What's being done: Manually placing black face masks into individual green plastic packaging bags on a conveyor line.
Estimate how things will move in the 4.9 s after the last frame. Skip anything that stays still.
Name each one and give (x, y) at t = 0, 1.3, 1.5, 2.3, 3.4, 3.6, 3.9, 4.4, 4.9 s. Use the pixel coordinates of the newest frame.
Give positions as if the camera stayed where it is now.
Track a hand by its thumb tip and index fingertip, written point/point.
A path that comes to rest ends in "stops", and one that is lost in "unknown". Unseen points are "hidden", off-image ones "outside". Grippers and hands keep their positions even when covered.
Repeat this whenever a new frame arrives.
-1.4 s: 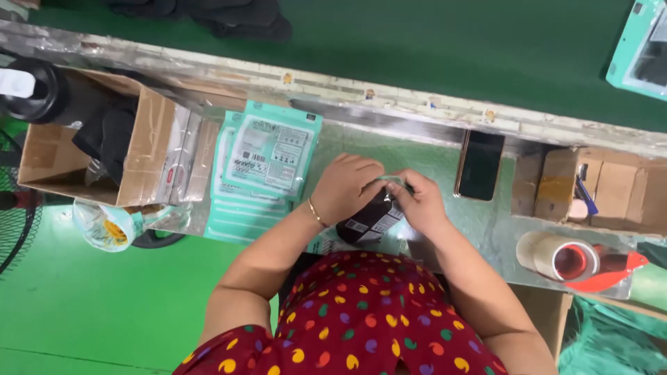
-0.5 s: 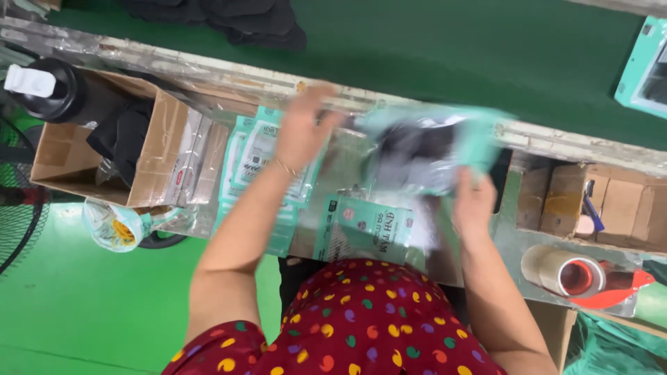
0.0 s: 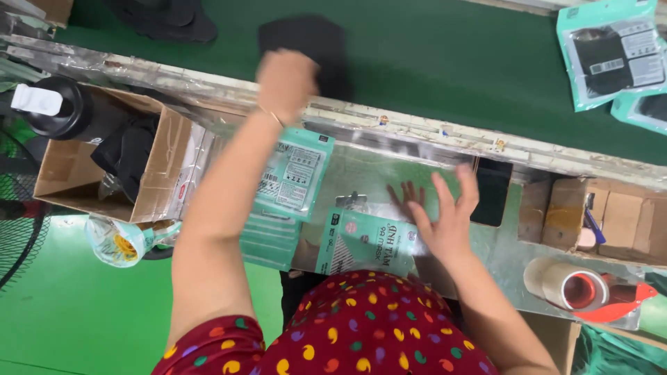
green plastic mask bag: (292, 174) (292, 174) (292, 174) (292, 174) (279, 171) (290, 169) (294, 172) (333, 206) (360, 245)
stack of black face masks: (304, 54) (444, 217) (446, 218) (472, 242) (407, 218) (405, 210) (407, 212) (407, 205) (365, 242)
small bunch of black face masks: hidden (394, 71) (415, 75) hidden hidden hidden hidden hidden hidden
left hand: (310, 83)/(309, 80) (402, 79)/(407, 73) (431, 75)/(436, 63) (443, 242)/(475, 214) (302, 138)/(305, 130) (307, 148)/(298, 145) (307, 147)/(302, 144) (360, 227)/(377, 222) (384, 210)/(388, 213)
right hand: (415, 200)/(432, 176) (437, 228)/(438, 216) (439, 233)/(440, 222) (447, 238)/(462, 223) (401, 228)/(399, 210) (401, 221)/(399, 209) (403, 221)/(402, 206) (388, 213)/(389, 198) (380, 242)/(373, 231)

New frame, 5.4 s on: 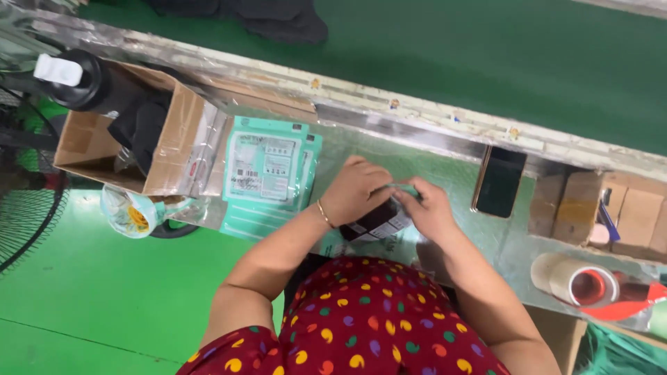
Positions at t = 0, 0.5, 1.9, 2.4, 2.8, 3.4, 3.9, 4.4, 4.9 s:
green plastic mask bag: (375, 216) (397, 170) (639, 72) stops
green plastic mask bag: (265, 161) (265, 161) (265, 161) (266, 145) (338, 174) (360, 220) (371, 216) (386, 176) (533, 58)
stack of black face masks: (372, 217) (392, 168) (648, 85) stops
stack of black face masks: (279, 19) (279, 19) (417, 191) (409, 192) (421, 174) (361, 215) (365, 216) (378, 174) (534, 70)
stack of black face masks: (188, 7) (188, 7) (188, 7) (188, 7) (188, 7) (188, 7) (188, 7) (188, 7) (331, 28)
left hand: (390, 194)/(387, 186) (367, 126)/(369, 108) (290, 140)/(291, 133) (280, 125)/(271, 124) (358, 201)/(370, 196) (380, 183)/(385, 185) (381, 192)/(377, 187) (363, 134)/(362, 124) (330, 71)/(330, 67)
right hand: (394, 197)/(396, 189) (439, 181)/(436, 179) (398, 195)/(393, 177) (391, 208)/(390, 188) (400, 186)/(406, 171) (389, 230)/(384, 222) (388, 193)/(389, 188) (425, 181)/(422, 177) (415, 188)/(443, 158)

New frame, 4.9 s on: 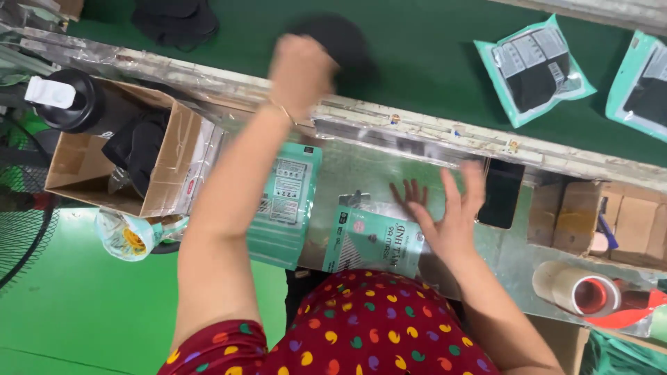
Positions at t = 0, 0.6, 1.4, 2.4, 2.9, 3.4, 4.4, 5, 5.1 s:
green plastic mask bag: (281, 185) (281, 185) (277, 163) (362, 234) (366, 233) (382, 192) (550, 41) stops
stack of black face masks: (333, 47) (396, 208) (403, 210) (366, 227) (362, 232) (377, 191) (541, 48) stops
stack of black face masks: (174, 23) (174, 23) (174, 23) (174, 23) (174, 23) (174, 23) (387, 199) (407, 191) (407, 192)
left hand: (327, 82)/(326, 77) (379, 205)/(378, 152) (301, 146)/(296, 143) (393, 196)/(385, 193) (383, 205)/(375, 200) (354, 163)/(349, 150) (377, 216)/(372, 154) (283, 153)/(275, 141) (298, 159)/(287, 132)
right hand: (416, 201)/(444, 171) (399, 215)/(400, 193) (399, 205)/(402, 194) (370, 234)/(371, 223) (389, 206)/(388, 202) (427, 192)/(424, 191) (386, 219)/(418, 166) (404, 206)/(403, 195) (402, 203)/(401, 188)

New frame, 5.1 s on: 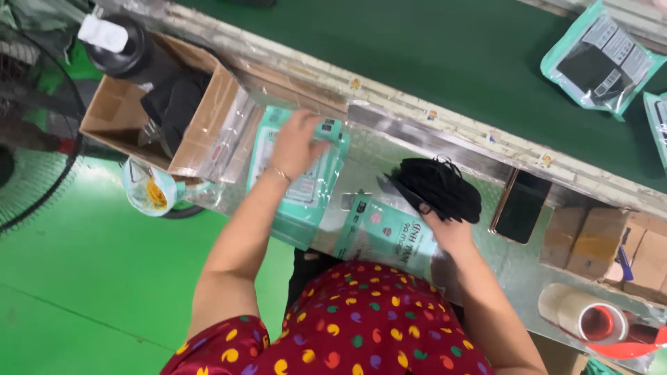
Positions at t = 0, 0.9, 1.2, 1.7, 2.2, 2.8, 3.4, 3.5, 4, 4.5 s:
green plastic mask bag: (658, 125) (658, 125) (658, 125) (658, 125) (658, 125) (658, 125) (658, 125) (658, 125) (658, 125) outside
green plastic mask bag: (299, 158) (299, 158) (293, 149) (363, 169) (361, 205) (385, 223) (418, 176) (521, 137) (587, 131) (587, 131)
stack of black face masks: (440, 190) (433, 207) (442, 196) (446, 183) (409, 201) (382, 223) (414, 176) (536, 142) (641, 150) (641, 150)
left hand: (328, 146)/(322, 118) (322, 157)/(329, 144) (305, 124)/(298, 119) (382, 209)/(393, 205) (390, 176)/(389, 174) (410, 203)/(405, 196) (392, 166)/(389, 149) (378, 152)/(377, 128) (405, 197)/(410, 179) (404, 193)/(411, 176)
right hand: (423, 206)/(425, 191) (426, 207)/(419, 191) (423, 204)/(427, 189) (420, 196)/(423, 185) (401, 220)/(398, 211) (412, 204)/(412, 203) (465, 190)/(462, 192) (506, 182)/(500, 178) (425, 199)/(431, 188) outside

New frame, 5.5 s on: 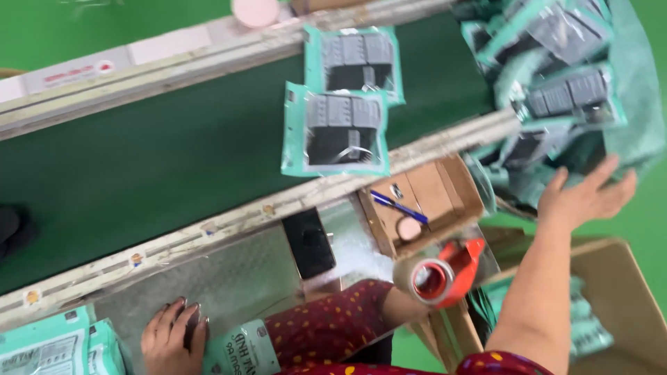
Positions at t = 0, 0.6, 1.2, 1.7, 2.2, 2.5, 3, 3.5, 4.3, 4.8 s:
green plastic mask bag: (44, 349) (44, 349) (44, 349) (44, 349) (44, 349) (44, 349) (44, 349) (44, 349) outside outside
stack of black face masks: (15, 229) (15, 229) (15, 229) (15, 229) outside (192, 319) (216, 316) (211, 359) (235, 302) (192, 340)
large green woven sack: (573, 109) (558, 102) (572, 120) hidden hidden hidden hidden hidden hidden hidden
left hand: (204, 326)/(196, 310) (187, 338)/(177, 322) (188, 336)/(177, 321) (95, 340)/(64, 329) outside outside outside/(122, 331) (191, 367)/(175, 329) (95, 363)/(88, 361) outside
right hand: (554, 177)/(600, 162) (564, 156)/(585, 146) (567, 179)/(606, 186) (222, 347)/(203, 324) (207, 344)/(198, 338) (182, 347)/(158, 326) (230, 334)/(216, 309) outside/(170, 349) (244, 301)/(235, 303) (195, 362)/(185, 333)

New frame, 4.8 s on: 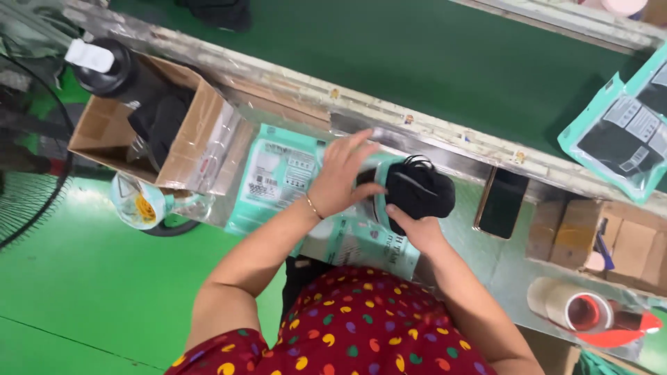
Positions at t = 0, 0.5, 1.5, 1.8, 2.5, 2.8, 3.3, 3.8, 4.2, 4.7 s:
green plastic mask bag: (360, 187) (363, 213) (493, 130) (609, 69) stops
stack of black face masks: (415, 192) (366, 209) (509, 134) (610, 79) stops
stack of black face masks: (216, 12) (216, 12) (216, 12) outside (414, 193) (411, 206) (403, 201) (412, 199) (412, 211) (412, 205)
left hand: (379, 191)/(379, 162) (384, 191)/(387, 185) (351, 85)/(334, 40) (309, 31)/(302, 12) (387, 231)/(394, 159) (388, 241)/(398, 170) (393, 242)/(406, 170) (389, 236)/(398, 169) (324, 164)/(326, 155) (303, 142)/(296, 128)
right hand: (389, 209)/(396, 185) (379, 220)/(378, 214) (478, 187)/(469, 178) (415, 206)/(417, 194) (396, 217)/(423, 175) (392, 226)/(423, 181) (403, 212)/(443, 175) (391, 226)/(411, 181) (411, 213)/(409, 196) (412, 208)/(409, 193)

